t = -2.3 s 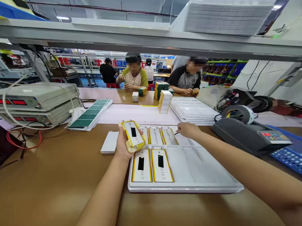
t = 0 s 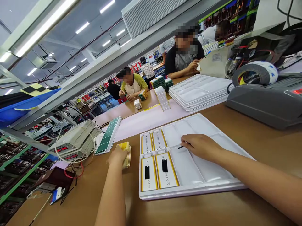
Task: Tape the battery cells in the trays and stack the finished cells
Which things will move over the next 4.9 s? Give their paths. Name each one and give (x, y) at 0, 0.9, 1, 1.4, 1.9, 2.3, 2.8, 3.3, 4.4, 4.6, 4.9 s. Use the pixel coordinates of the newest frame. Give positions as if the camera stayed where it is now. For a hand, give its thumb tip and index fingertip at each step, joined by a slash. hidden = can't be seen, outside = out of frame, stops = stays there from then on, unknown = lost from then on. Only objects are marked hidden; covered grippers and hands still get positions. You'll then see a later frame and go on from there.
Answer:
cream plastic jig with yellow tape: (125, 152) (134, 155) (133, 155) (136, 151) (139, 149) (140, 151) (142, 153) (142, 154) (141, 162) (142, 163) (142, 166)
thin black pick tool: (181, 148) (187, 136) (187, 136) (195, 133) (198, 130) (185, 155) (187, 158) hidden (171, 133) (171, 133) (166, 137)
battery cell with black strip: (166, 170) (166, 170) (166, 170) (166, 170) (166, 170) (166, 170) (166, 170) (175, 166) (140, 150) (140, 150) (141, 153)
white yellow-edged battery cell: (159, 139) (159, 139) (159, 139) (159, 139) (159, 139) (159, 139) (159, 139) (159, 139) (159, 139) (161, 139) (146, 134)
left hand: (128, 151)/(121, 149) (130, 151)/(135, 147) (130, 150)/(134, 146) (132, 147)/(135, 142) (135, 145)/(139, 142) (132, 147)/(139, 141) (130, 149)/(142, 143) (130, 149)/(141, 142) (126, 150)/(137, 142) (127, 150)/(138, 142) (127, 152)/(138, 144)
right hand: (183, 141)/(186, 146) (190, 141)/(187, 136) (191, 140)/(188, 135) (196, 136)/(195, 132) (199, 128)/(201, 130) (188, 150)/(190, 153) (183, 151)/(191, 156) (178, 159)/(183, 163) (171, 131)/(174, 131) (166, 130)/(172, 134) (152, 132)/(154, 134)

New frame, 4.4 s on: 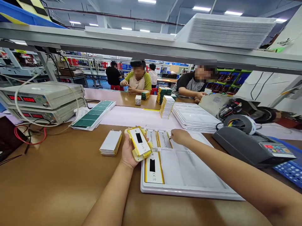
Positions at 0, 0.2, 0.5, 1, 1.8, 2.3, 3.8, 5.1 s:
cream plastic jig with yellow tape: (137, 153) (139, 153) (138, 156) (135, 158) (118, 128) (115, 134) (134, 141) (137, 155)
thin black pick tool: (170, 137) (171, 138) (168, 139) (161, 141) (171, 160) (170, 160) hidden (159, 138)
white yellow-edged battery cell: (164, 139) (164, 139) (157, 127) (136, 143) hidden hidden hidden hidden
battery cell with black strip: (153, 168) (153, 168) (153, 168) (153, 168) (153, 168) (153, 168) (155, 166) (140, 141)
left hand: (127, 134)/(140, 131) (129, 134)/(141, 132) (127, 135)/(141, 133) (122, 135)/(140, 132) (122, 132)/(116, 124) (122, 136)/(114, 131) (130, 137)/(135, 134) (126, 134)/(140, 131)
right hand: (171, 136)/(173, 138) (167, 133)/(170, 139) (159, 128)/(160, 131) (163, 138)/(165, 143) (175, 158)/(173, 158) (176, 157)/(173, 158) (160, 156)/(161, 161) (162, 136)/(162, 136)

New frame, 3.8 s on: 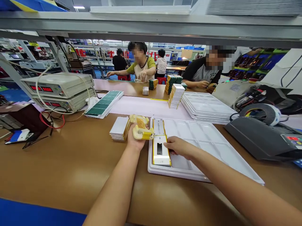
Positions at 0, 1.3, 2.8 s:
cream plastic jig with yellow tape: (141, 127) (144, 140) (141, 144)
thin black pick tool: hidden (166, 126) (161, 120)
battery cell with black strip: (161, 150) (147, 128) hidden
white yellow-edged battery cell: (159, 127) (159, 127) (145, 131)
left hand: (138, 123)/(142, 121) (134, 120)/(147, 118) (126, 123)/(147, 119)
right hand: (166, 142)/(167, 146) (168, 125)/(168, 125) (160, 122)/(162, 122)

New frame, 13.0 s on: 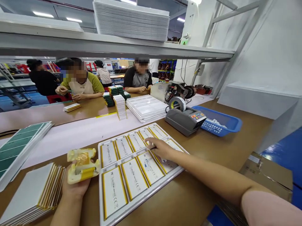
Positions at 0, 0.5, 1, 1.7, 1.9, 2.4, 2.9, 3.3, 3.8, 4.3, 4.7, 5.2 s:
thin black pick tool: (152, 148) hidden hidden (126, 178) (127, 162) hidden hidden hidden (111, 179) (131, 164) (134, 177) (140, 189)
tape strip with blue print: hidden hidden hidden hidden hidden hidden (203, 126) (158, 149) (113, 188) (114, 193) stops
left hand: (77, 160)/(83, 153) (81, 160)/(85, 152) (80, 161)/(84, 152) (78, 163)/(84, 158) (78, 163)/(84, 158) (80, 160)/(84, 153) (80, 161)/(84, 153) (80, 164)/(85, 160) (79, 164)/(86, 161) stops
right hand: (152, 145)/(146, 139) (204, 117)/(203, 114) unknown

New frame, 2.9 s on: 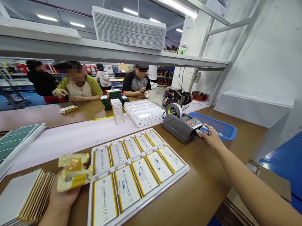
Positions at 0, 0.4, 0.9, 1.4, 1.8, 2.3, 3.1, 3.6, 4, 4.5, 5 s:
cream plastic jig with yellow tape: (75, 171) (76, 173) (76, 176) (76, 176) (77, 176) (77, 175) (78, 175) (78, 175) (77, 175) (76, 174) (104, 175)
thin black pick tool: hidden hidden (102, 189) (124, 172) (127, 187) (132, 201) (129, 202) (130, 201) (130, 200) (126, 200) (124, 208)
tape strip with blue print: (126, 185) (126, 185) (126, 185) (126, 185) (125, 191) (129, 191) (128, 192) (130, 190) (128, 192) hidden hidden
tape strip with blue print: (198, 132) (152, 157) (103, 200) (104, 206) (104, 206) (104, 206) (104, 206) (104, 206) (104, 206) (104, 206) hidden
left hand: (70, 169)/(76, 161) (69, 172)/(75, 168) (69, 173)/(76, 170) (69, 173)/(77, 170) (70, 173)/(76, 170) (70, 173)/(77, 170) (71, 173)/(78, 170) (71, 173)/(77, 170) (70, 173)/(77, 170) (68, 172)/(75, 168) (100, 168)/(107, 166)
right hand: (197, 129)/(201, 124) (156, 155)/(153, 147) (102, 215)/(98, 185) (120, 177)/(118, 171) (123, 194)/(125, 188) (136, 203)/(127, 192) (134, 203)/(125, 194) (142, 201)/(129, 194) (138, 201)/(128, 196) (128, 202)/(126, 195) (130, 199)/(130, 199)

